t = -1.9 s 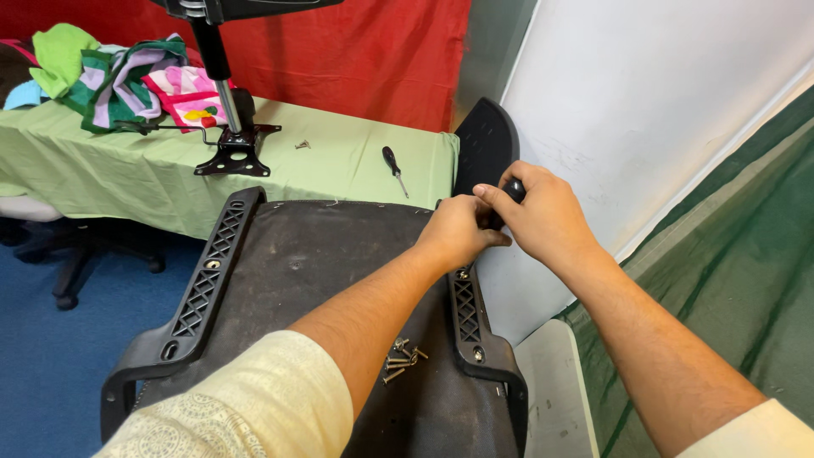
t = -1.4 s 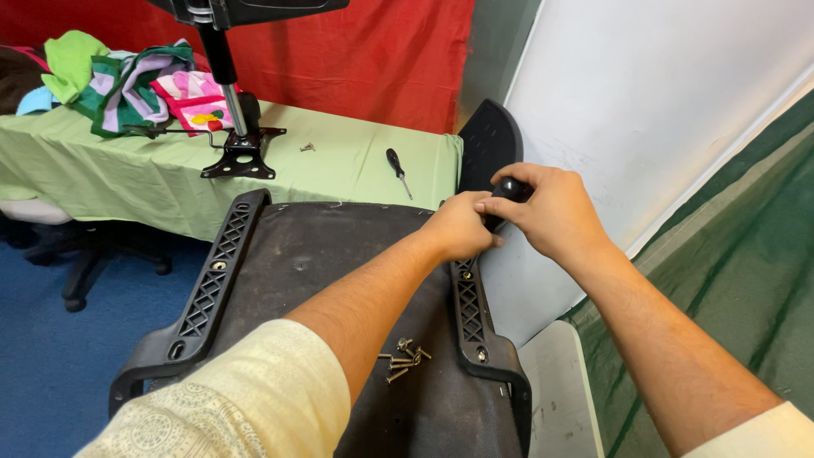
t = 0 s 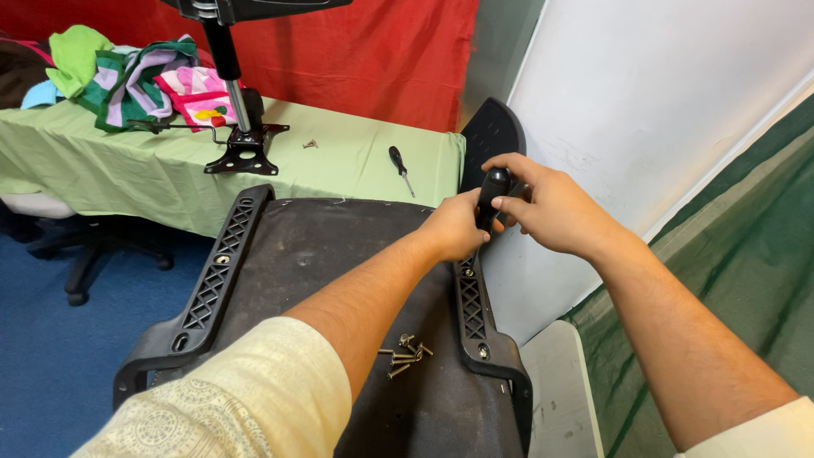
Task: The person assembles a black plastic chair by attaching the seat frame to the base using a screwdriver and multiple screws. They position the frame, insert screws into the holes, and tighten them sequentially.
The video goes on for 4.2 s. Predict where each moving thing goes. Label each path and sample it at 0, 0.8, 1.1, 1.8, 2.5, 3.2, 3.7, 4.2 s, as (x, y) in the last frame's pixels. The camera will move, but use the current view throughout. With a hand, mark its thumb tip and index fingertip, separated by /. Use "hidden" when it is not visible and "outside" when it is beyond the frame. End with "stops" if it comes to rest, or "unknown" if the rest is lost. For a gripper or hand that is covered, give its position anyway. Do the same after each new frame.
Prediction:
large black-handled screwdriver: (488, 204) (503, 203) (503, 201) (502, 202) (510, 203) (516, 212) stops
left hand: (489, 237)/(502, 208) (500, 239)/(500, 219) (503, 240)/(499, 215) (493, 229)/(500, 214) (501, 233)/(509, 209) (506, 242)/(513, 213) (519, 246)/(514, 217) (518, 250)/(515, 216)
right hand: (497, 203)/(490, 168) (503, 200)/(500, 168) (496, 199)/(507, 186) (498, 203)/(507, 184) (512, 204)/(515, 177) (516, 212)/(516, 190) (507, 196)/(527, 200) (508, 208)/(529, 201)

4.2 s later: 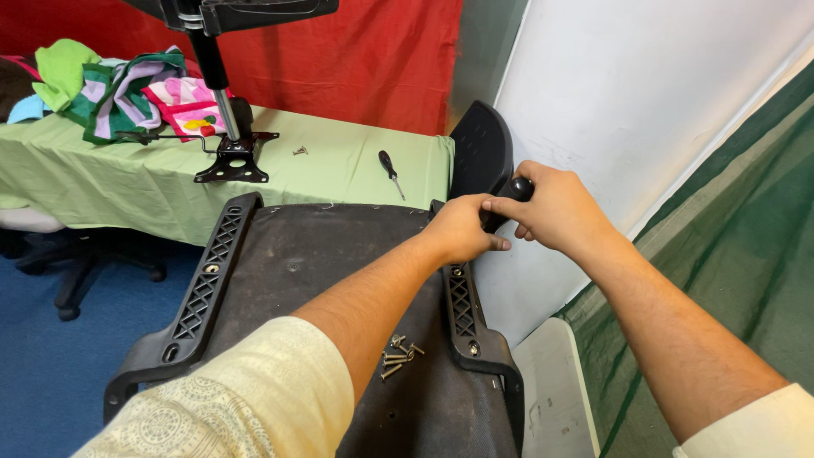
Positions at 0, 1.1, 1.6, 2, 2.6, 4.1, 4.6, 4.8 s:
right hand: (489, 205)/(510, 197) (484, 192)/(509, 189) (484, 202)/(507, 183) (492, 191)/(500, 165) (483, 194)/(518, 206) (474, 200)/(500, 180) (479, 199)/(498, 185) (474, 190)/(501, 188)

